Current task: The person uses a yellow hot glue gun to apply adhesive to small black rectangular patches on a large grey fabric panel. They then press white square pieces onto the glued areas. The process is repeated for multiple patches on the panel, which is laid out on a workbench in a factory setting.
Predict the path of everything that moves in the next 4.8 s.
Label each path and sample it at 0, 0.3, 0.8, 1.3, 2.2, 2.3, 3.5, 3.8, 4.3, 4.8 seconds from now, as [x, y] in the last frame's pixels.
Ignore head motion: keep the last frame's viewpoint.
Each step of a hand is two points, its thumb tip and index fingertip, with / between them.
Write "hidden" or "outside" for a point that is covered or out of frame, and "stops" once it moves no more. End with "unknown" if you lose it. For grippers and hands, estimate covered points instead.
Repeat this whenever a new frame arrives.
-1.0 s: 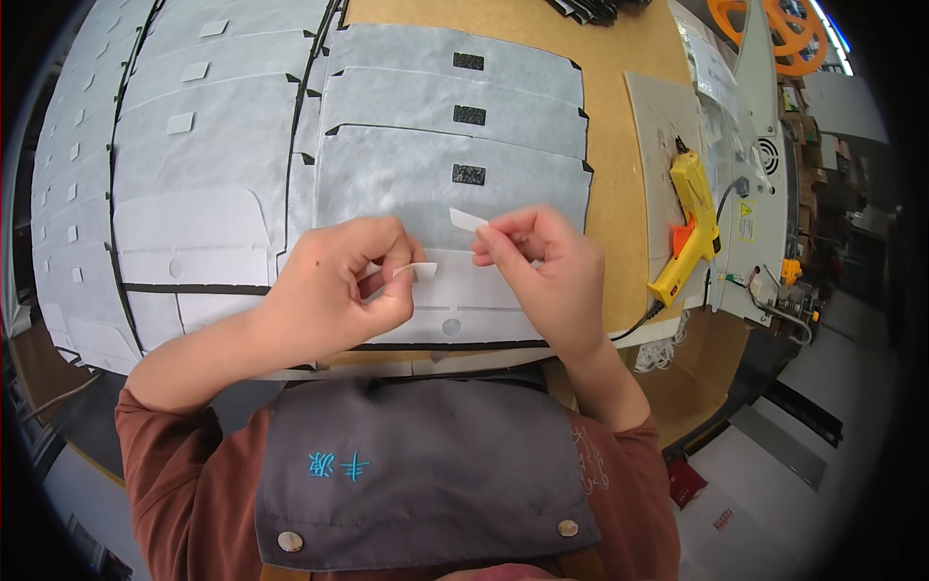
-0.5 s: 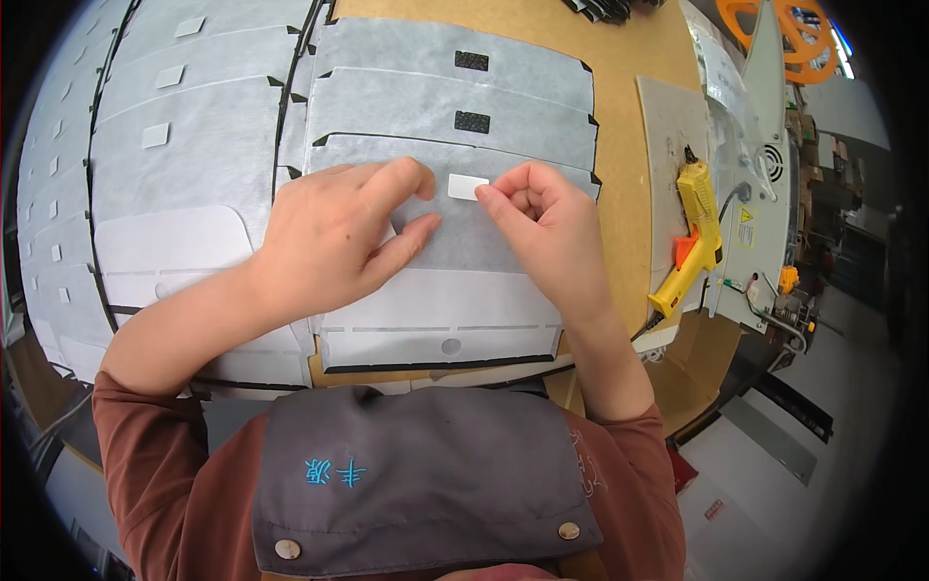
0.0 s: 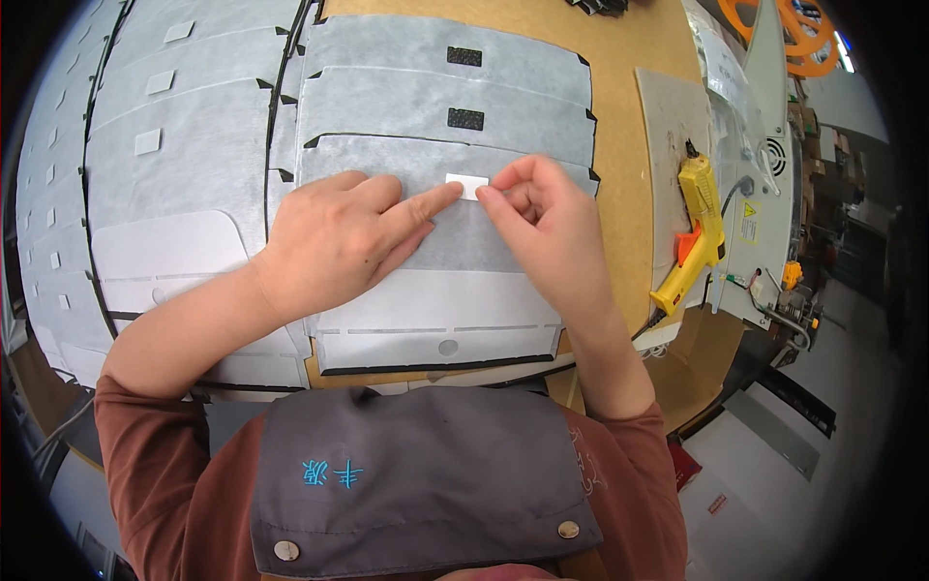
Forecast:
yellow hot glue gun: [703, 209] [703, 209] [703, 209] [703, 209] [695, 205] [696, 205] hidden [860, 135] [653, 174] [620, 182]
black power cord: [636, 336] [636, 336] [636, 336] [636, 336] [636, 336] [636, 336] [592, 381] [533, 420] [542, 338] [542, 338]
left hand: [412, 225]/[456, 186] [411, 225]/[460, 186] [410, 222]/[458, 178] [403, 224]/[454, 190] [398, 300]/[407, 315] [391, 300]/[395, 321] [366, 450]/[363, 421] [305, 461]/[303, 432] [333, 244]/[350, 210] [327, 237]/[353, 179]
right hand: [486, 194]/[502, 191] [493, 248]/[486, 200] [476, 249]/[484, 183] [463, 262]/[478, 189] [661, 260]/[676, 267] [663, 259]/[676, 263] unknown

